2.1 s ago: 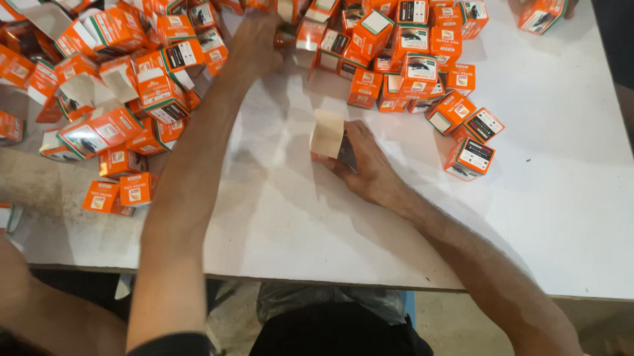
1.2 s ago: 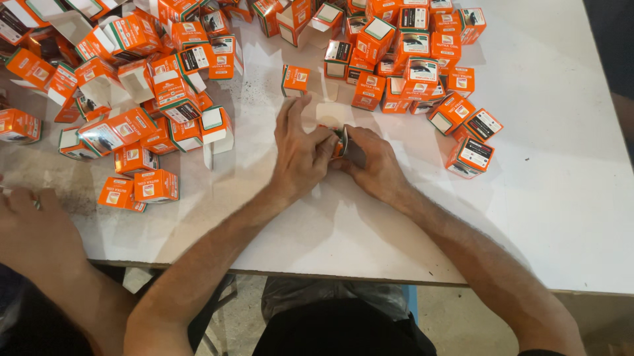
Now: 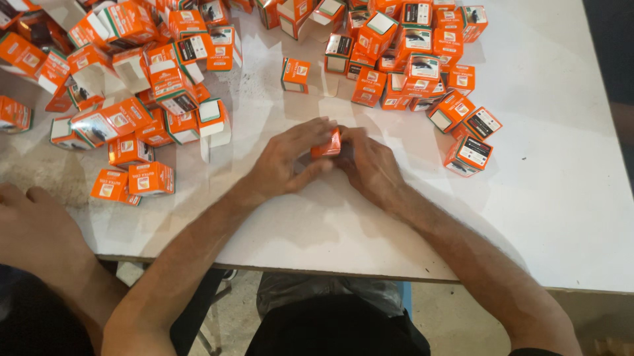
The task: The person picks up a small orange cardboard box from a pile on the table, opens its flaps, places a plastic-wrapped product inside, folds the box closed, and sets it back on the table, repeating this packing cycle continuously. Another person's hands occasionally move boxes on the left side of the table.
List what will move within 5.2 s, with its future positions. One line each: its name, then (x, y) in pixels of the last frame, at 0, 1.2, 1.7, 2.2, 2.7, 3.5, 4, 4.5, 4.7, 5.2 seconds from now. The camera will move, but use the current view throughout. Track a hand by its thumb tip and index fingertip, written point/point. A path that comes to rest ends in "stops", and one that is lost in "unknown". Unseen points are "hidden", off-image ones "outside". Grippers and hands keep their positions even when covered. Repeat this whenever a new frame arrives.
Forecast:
small orange cardboard box: (327, 144) (362, 94) hidden hidden hidden hidden hidden hidden hidden hidden
small orange cardboard box: (294, 75) (294, 75) (352, 105) (343, 111) (342, 110) (348, 122) (339, 122) (350, 127) (348, 128) (345, 127)
plastic-wrapped product: hidden hidden hidden hidden (322, 44) (350, 118) hidden hidden hidden hidden
left hand: (328, 160)/(331, 133) (315, 125)/(309, 93) (330, 130)/(328, 92) (275, 4)/outside (319, 73)/(309, 49) (337, 111)/(333, 86) (326, 111)/(337, 107) (346, 143)/(353, 110) (345, 142)/(347, 120) (337, 154)/(344, 130)
right hand: (336, 159)/(344, 136) (357, 120)/(378, 72) (343, 118)/(346, 94) (335, 133)/(346, 97) (341, 137)/(351, 109) (342, 144)/(347, 105) (352, 145)/(348, 106) (352, 147)/(367, 115) (351, 149)/(369, 116) (337, 155)/(347, 95)

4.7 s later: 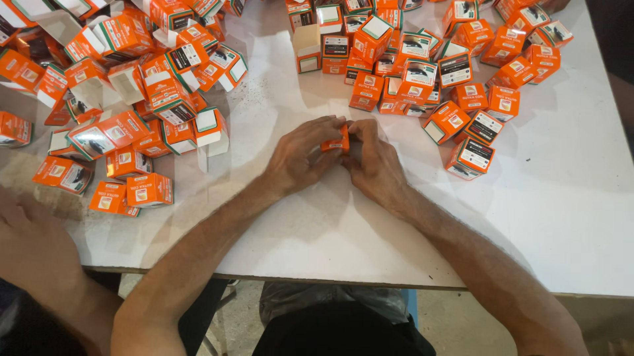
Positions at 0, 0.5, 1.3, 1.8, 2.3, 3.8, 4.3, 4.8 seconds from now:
small orange cardboard box: (307, 49) (307, 49) (307, 49) (307, 49) (307, 49) (353, 75) (358, 86) (275, 84)
left hand: (335, 152)/(336, 134) (329, 163)/(333, 142) (324, 153)/(321, 120) (316, 146)/(307, 111) (310, 92)/(294, 42) outside (279, 2)/outside (232, 176)/(249, 144)
right hand: (342, 159)/(355, 130) (331, 165)/(335, 114) (338, 68)/(328, 48) (366, 83)/(371, 50) (438, 125)/(424, 106) (348, 112)/(359, 73) (351, 118)/(361, 79) (274, 74)/(279, 59)

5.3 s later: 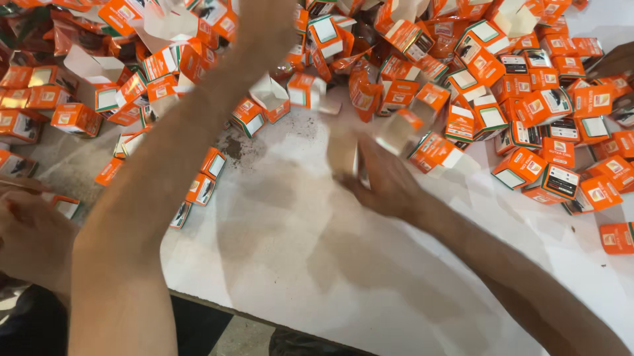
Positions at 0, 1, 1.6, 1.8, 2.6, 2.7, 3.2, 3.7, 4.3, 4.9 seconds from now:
small orange cardboard box: (347, 158) (414, 212) (414, 226) (414, 232) (399, 220) (397, 217) (408, 228) (412, 236) (507, 193) (507, 193)
small orange cardboard box: hidden (417, 159) (417, 159) (417, 159) (417, 159) (417, 159) (417, 159) (417, 159) (421, 160) (414, 208)
plastic-wrapped product: hidden (381, 191) (412, 225) (413, 239) hidden hidden hidden hidden hidden hidden
left hand: (316, 49)/(326, 18) (379, 211)/(381, 177) (409, 247)/(413, 224) (417, 236)/(415, 223) (394, 211)/(404, 204) (399, 205)/(399, 202) (401, 239)/(417, 220) (397, 260)/(408, 243) (418, 187)/(420, 180) (358, 117)/(370, 85)
right hand: (344, 163)/(357, 120) (407, 235)/(417, 205) (398, 250)/(415, 210) (394, 251)/(417, 207) (409, 242)/(410, 206) (411, 241)/(410, 207) (412, 242)/(432, 221) (402, 257)/(421, 220) (417, 230)/(471, 175) (402, 226)/(425, 187)

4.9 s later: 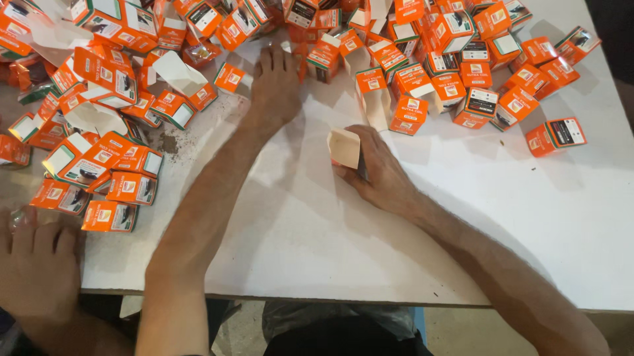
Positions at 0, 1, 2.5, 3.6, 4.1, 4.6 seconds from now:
small orange cardboard box: (347, 152) (344, 162) (338, 165) (378, 143) hidden hidden
small orange cardboard box: (371, 87) (371, 87) (371, 87) (371, 87) (358, 151) (349, 144)
plastic-wrapped product: (294, 51) (336, 158) hidden hidden hidden hidden
left hand: (291, 88)/(290, 55) (337, 187)/(340, 159) (335, 175)/(337, 155) (337, 143)/(337, 132) (342, 133)/(349, 121) unknown
right hand: (339, 169)/(348, 130) (341, 186)/(342, 150) (341, 184)/(355, 152) (370, 161)/(377, 120) (357, 168)/(381, 114) (346, 169)/(355, 130)

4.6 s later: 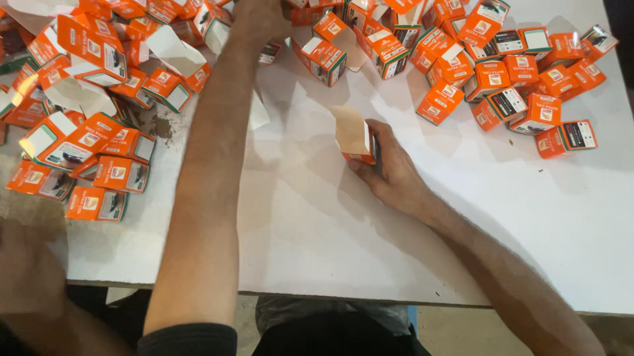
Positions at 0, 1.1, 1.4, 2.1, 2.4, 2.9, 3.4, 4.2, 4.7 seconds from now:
small orange cardboard box: (358, 138) (356, 159) (351, 158) (342, 160) (351, 162) (344, 158) (363, 149) (404, 104) (404, 104)
small orange cardboard box: (268, 51) (268, 51) (268, 51) (268, 51) (268, 51) (268, 51) (268, 51) (364, 152) (350, 163)
right hand: (351, 164)/(363, 124) (350, 186)/(357, 144) (349, 184)/(360, 141) (356, 183)/(350, 148) (355, 183)/(361, 157) (352, 180)/(369, 155) (368, 167)/(368, 136) (356, 165)/(367, 126) (344, 180)/(349, 142)

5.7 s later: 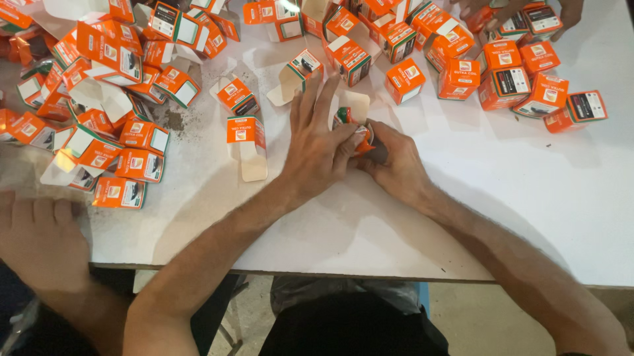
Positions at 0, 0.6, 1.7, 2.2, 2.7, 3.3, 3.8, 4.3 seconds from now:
small orange cardboard box: (359, 136) (355, 136) (348, 139) (349, 140) (343, 141) (436, 63) stops
small orange cardboard box: (246, 136) (246, 136) (246, 136) (246, 136) (246, 136) (341, 153) (351, 139) (344, 150)
left hand: (357, 139)/(357, 129) (356, 133)/(355, 131) (353, 127)/(349, 127) (346, 155)/(348, 137) (345, 179)/(345, 154) (314, 165)/(328, 145) outside outside
right hand: (352, 164)/(357, 127) (349, 163)/(359, 124) (359, 161)/(360, 126) (358, 158)/(371, 127) (349, 169)/(343, 115) (337, 173)/(338, 112) (350, 159)/(349, 118) (343, 171)/(349, 134)

